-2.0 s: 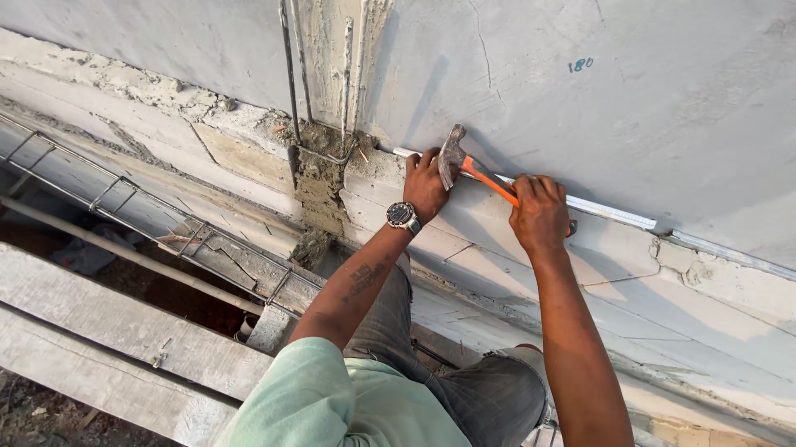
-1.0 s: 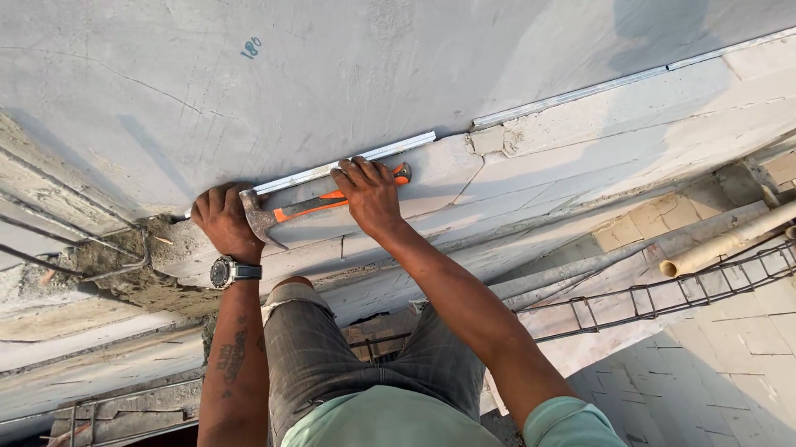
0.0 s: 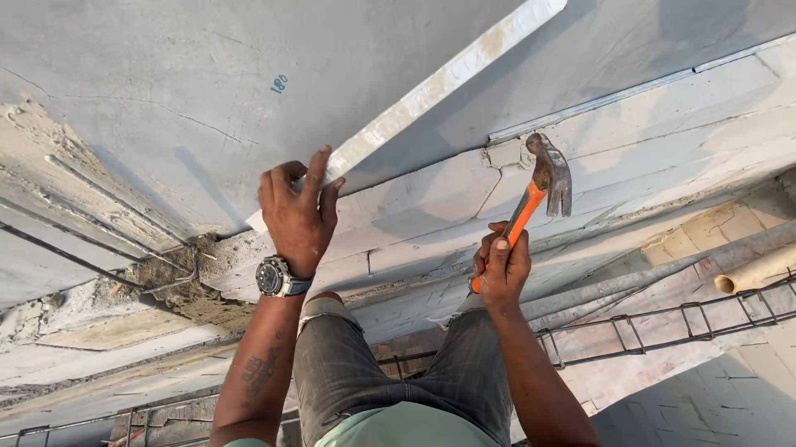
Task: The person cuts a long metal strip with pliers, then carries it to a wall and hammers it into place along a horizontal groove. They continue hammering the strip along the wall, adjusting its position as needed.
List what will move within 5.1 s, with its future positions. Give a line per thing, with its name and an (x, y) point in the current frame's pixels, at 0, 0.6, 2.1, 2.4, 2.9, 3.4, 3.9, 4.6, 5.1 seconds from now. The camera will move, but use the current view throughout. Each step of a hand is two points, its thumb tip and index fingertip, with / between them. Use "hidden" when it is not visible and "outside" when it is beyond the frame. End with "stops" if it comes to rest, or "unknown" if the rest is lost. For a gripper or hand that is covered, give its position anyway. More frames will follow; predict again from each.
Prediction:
orange-handled claw hammer: (530, 202) outside outside outside outside outside outside outside (451, 21)
silver metal strip: (404, 112) outside outside outside outside outside outside outside outside
left hand: (340, 178)/(326, 146) outside outside outside outside outside outside outside outside
right hand: (504, 235)/(494, 224) (485, 0)/outside outside outside outside (440, 6)/(433, 20) outside (421, 23)/(417, 39) (395, 40)/(399, 46)

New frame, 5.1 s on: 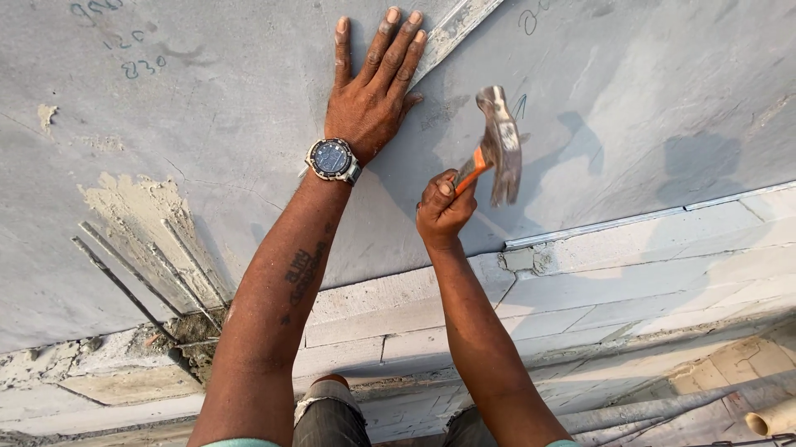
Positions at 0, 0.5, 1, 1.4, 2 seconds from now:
orange-handled claw hammer: (480, 161) (505, 149) (458, 146) (453, 104) (470, 136)
silver metal strip: (442, 40) (441, 37) (414, 54) (413, 56) (408, 73)
left hand: (418, 95)/(422, 38) (405, 90)/(416, 44) (403, 88)/(404, 43) (413, 84)/(404, 34) (381, 127)/(432, 1)
right hand: (438, 169)/(439, 173) (469, 175)/(462, 176) (440, 186)/(435, 194) (444, 144)/(448, 156) (455, 175)/(452, 178)

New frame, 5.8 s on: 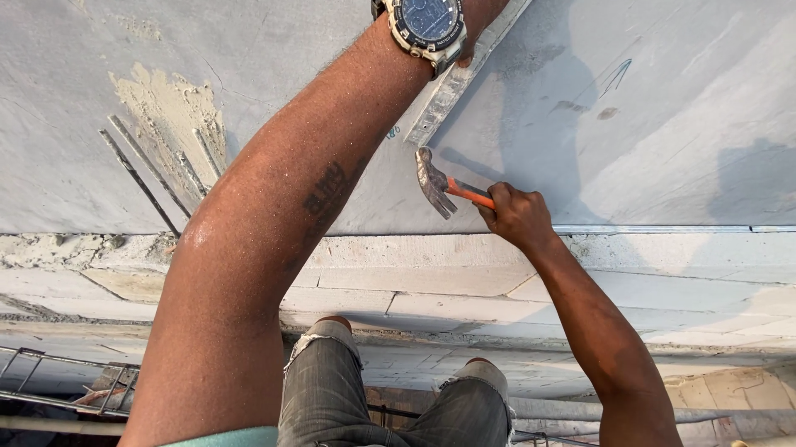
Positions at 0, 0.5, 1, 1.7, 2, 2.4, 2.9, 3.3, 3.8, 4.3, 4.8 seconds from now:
orange-handled claw hammer: (463, 190) (470, 185) (452, 351) (534, 414) (514, 409) (486, 397) (532, 342) (543, 274) (528, 270) (437, 265) (408, 264)
silver metal strip: hidden hidden hidden (439, 225) (396, 233) (422, 234) (430, 235) (425, 238) (424, 237) (423, 233) (429, 238)
right hand: (477, 205)/(494, 203) (476, 206)/(488, 205) (442, 375)/(440, 375) (511, 432)/(504, 443) (504, 430)/(498, 440) (478, 421)/(476, 433) (523, 373)/(521, 365) (533, 296)/(534, 299) (522, 297)/(522, 301) (442, 291)/(447, 286) (416, 291)/(426, 288)

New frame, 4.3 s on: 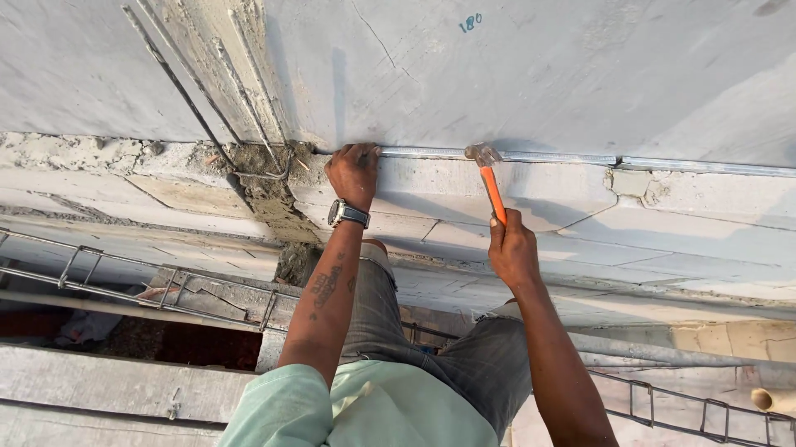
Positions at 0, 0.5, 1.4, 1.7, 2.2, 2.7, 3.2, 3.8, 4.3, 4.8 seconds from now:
orange-handled claw hammer: (493, 191) (460, 188) (516, 199) (562, 199) (582, 204) (551, 206) (510, 198) (455, 190) (449, 187) (532, 199)
silver metal strip: (479, 155) (484, 161) (484, 163) (483, 159) (486, 162) (473, 164) (494, 160) (501, 162) (483, 158) (477, 162)
left hand: (378, 150)/(371, 147) (381, 154)/(368, 154) (420, 179)/(414, 159) (457, 204)/(446, 154) (452, 207)/(442, 159) (447, 206)/(438, 159) (454, 205)/(444, 156) (436, 208)/(405, 153) (434, 204)/(407, 154) (430, 201)/(407, 156)
right hand: (495, 219)/(501, 214) (467, 217)/(477, 215) (519, 230)/(529, 232) (561, 232)/(571, 233) (575, 234)/(582, 237) (545, 234)/(554, 237) (509, 227)/(517, 225) (461, 218)/(471, 215) (457, 220)/(467, 220) (527, 230)/(537, 234)

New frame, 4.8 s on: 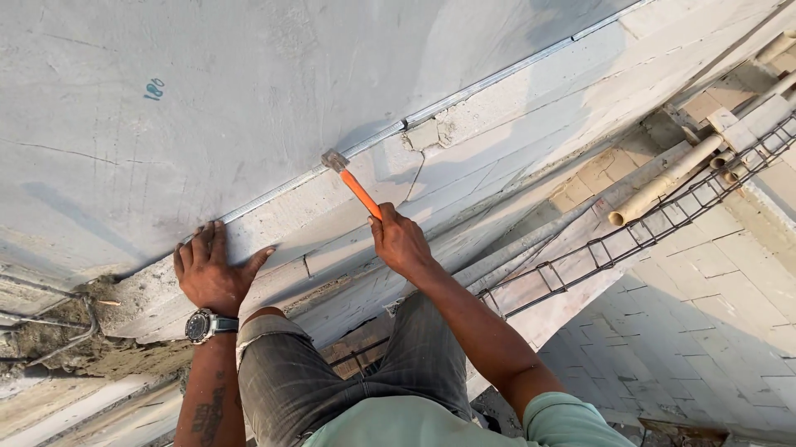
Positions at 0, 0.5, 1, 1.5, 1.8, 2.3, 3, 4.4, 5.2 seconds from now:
orange-handled claw hammer: (358, 191) (376, 178) (385, 173) (394, 178) (394, 181) (389, 184) (379, 189) (259, 232) hidden
small grey stone: outside outside outside outside outside (163, 253) (169, 248) (169, 252) hidden
left hand: (272, 248)/(219, 222) (272, 248)/(218, 220) (260, 255)/(196, 233) outside outside (165, 263)/(156, 256) (170, 253)/(157, 248) (186, 248)/(165, 251) unknown
right hand: (371, 220)/(381, 217) (386, 203)/(394, 203) (391, 201)/(400, 200) (396, 203)/(410, 208) (394, 207)/(405, 211) (388, 211)/(398, 214) (377, 220)/(386, 221) (281, 245)/(286, 234) unknown

